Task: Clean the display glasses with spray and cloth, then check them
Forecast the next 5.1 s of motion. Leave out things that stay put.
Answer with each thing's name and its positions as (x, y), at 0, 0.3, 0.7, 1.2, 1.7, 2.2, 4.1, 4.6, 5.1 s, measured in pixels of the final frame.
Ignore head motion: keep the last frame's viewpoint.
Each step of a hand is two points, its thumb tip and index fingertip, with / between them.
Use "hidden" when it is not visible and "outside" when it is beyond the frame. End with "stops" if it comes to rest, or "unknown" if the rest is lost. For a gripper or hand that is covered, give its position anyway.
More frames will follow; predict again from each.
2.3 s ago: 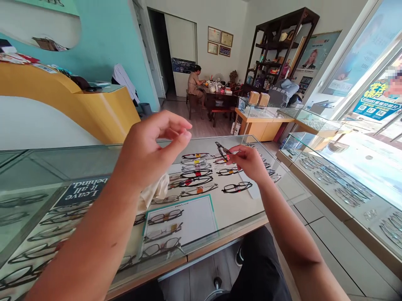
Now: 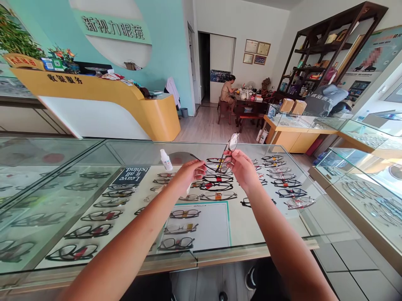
dark-framed glasses with red tag: (227, 151) (216, 160) (215, 161) (214, 163) (215, 163) (214, 163) (231, 151) stops
left hand: (207, 162)/(202, 165) (200, 155)/(199, 162) (201, 159)/(201, 163) (201, 161)/(201, 163) (200, 164)/(200, 163) (202, 165)/(201, 166) (155, 143)/(156, 145) (156, 151)/(157, 153) (176, 164)/(167, 157)
right hand: (232, 153)/(233, 156) (222, 164)/(221, 166) (219, 169)/(215, 171) (219, 169)/(215, 170) (219, 170)/(216, 171) (216, 172)/(214, 172) (221, 160)/(222, 162) (226, 155)/(227, 160) (229, 154)/(230, 157)

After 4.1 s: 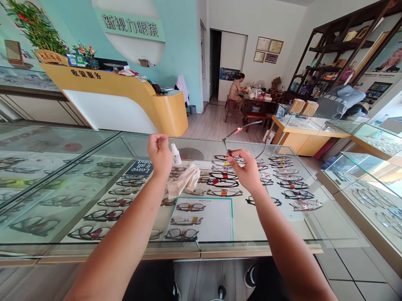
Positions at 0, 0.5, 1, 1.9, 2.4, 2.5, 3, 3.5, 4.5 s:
dark-framed glasses with red tag: (240, 149) (237, 149) (239, 150) (235, 149) (219, 157) (219, 157) (224, 154) (230, 152) (230, 154)
small white spray bottle: (176, 155) (176, 155) (176, 153) (196, 154) (203, 157) (205, 158) (206, 157) (212, 160) (184, 147)
left hand: (168, 136)/(168, 139) (167, 145)/(169, 147) (184, 158)/(177, 151) (185, 136)/(198, 157) (205, 151)/(206, 160) (207, 152)/(207, 160) (208, 151)/(209, 161) (216, 159)/(212, 168) (189, 150)/(187, 147)
right hand: (229, 157)/(230, 159) (235, 152)/(235, 157) (238, 151)/(238, 154) (238, 152)/(237, 156) (218, 163)/(218, 167) (219, 163)/(218, 167) (225, 158)/(223, 161) (233, 154)/(230, 157) (234, 155)/(232, 158)

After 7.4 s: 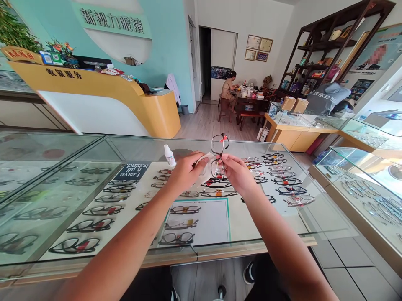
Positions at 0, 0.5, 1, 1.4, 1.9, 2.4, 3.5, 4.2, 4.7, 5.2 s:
dark-framed glasses with red tag: (219, 156) (217, 156) (217, 157) (217, 157) (214, 160) (213, 161) (209, 164) stops
beige cleaning cloth: (202, 165) (202, 170) (202, 170) (199, 165) (198, 162) (208, 159) (205, 164) (206, 160) (203, 168) (204, 165)
left hand: (210, 158)/(207, 166) (210, 160)/(211, 166) (210, 160)/(210, 167) (200, 152)/(199, 159) (198, 149)/(194, 151) (207, 152)/(207, 157) (208, 162)/(205, 165) (211, 162)/(211, 157) (205, 153)/(206, 161) (209, 167)/(208, 159)
right hand: (223, 156)/(220, 159) (221, 158)/(218, 160) (221, 158)/(218, 161) (220, 157)/(218, 159) (216, 160)/(214, 164) (212, 163)/(212, 168) (211, 168)/(211, 172) (211, 168)/(211, 171) (207, 171)/(208, 175) (211, 168)/(210, 171)

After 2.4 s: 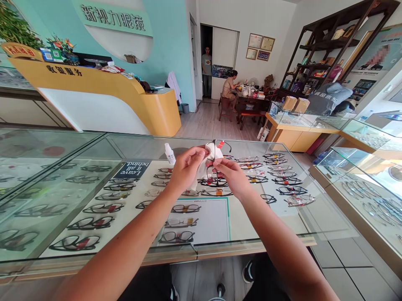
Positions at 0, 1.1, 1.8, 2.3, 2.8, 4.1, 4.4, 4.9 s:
beige cleaning cloth: (210, 158) (206, 163) (207, 159) (204, 166) stops
left hand: (208, 151)/(208, 156) (209, 161)/(206, 164) (211, 161)/(211, 156) (206, 153)/(207, 160) (209, 166)/(209, 158) (208, 154)/(205, 159) (203, 151)/(206, 156) (202, 151)/(204, 157)
right hand: (213, 163)/(213, 167) (212, 167)/(211, 171) (212, 167)/(212, 170) (208, 170)/(208, 174) (212, 167)/(211, 170) (209, 169)/(208, 172) (210, 167)/(209, 171) (206, 173)/(207, 175)

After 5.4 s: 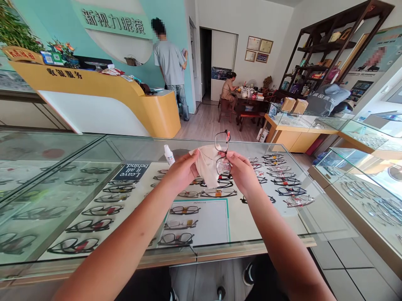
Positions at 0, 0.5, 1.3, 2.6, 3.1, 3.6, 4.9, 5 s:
dark-framed glasses with red tag: (223, 154) (215, 159) (217, 158) (219, 155) stops
beige cleaning cloth: (208, 164) (212, 181) (210, 178) (209, 182) (211, 183) (211, 180) stops
left hand: (201, 150)/(206, 152) (215, 163)/(215, 172) (223, 177)/(220, 174) (213, 164)/(214, 168) (212, 161)/(216, 163) (218, 165)/(218, 161) (220, 167)/(220, 166) (219, 167)/(219, 166)
right hand: (226, 154)/(223, 157) (218, 159)/(214, 160) (219, 159)/(217, 162) (218, 161)/(217, 163) (218, 160)/(216, 163) (218, 158)/(218, 163) stops

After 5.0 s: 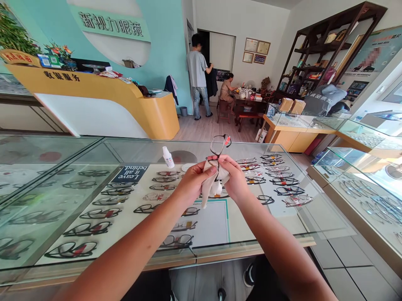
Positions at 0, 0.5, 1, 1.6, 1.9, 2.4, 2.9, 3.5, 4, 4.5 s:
dark-framed glasses with red tag: (218, 156) (215, 157) (221, 156) (217, 157) (228, 152) (229, 153) (229, 150) (210, 160) (205, 153) (205, 122)
beige cleaning cloth: (211, 179) (212, 182) (211, 180) (210, 179) (209, 177) (188, 165) (187, 174) stops
left hand: (218, 167)/(218, 166) (211, 162)/(213, 164) (219, 172)/(222, 163) (208, 159)/(214, 164) (202, 155)/(205, 163) (179, 142)/(181, 153) (192, 160)/(188, 166) (212, 169)/(202, 148) (202, 157)/(182, 145) (203, 134)/(165, 109)
right hand: (218, 159)/(218, 162) (214, 164)/(214, 164) (223, 157)/(221, 158) (217, 160)/(217, 163) (231, 151)/(228, 153) (232, 153)/(231, 155) (232, 152)/(232, 157) (220, 165)/(219, 170) (217, 163)/(229, 146) (222, 138)/(241, 116)

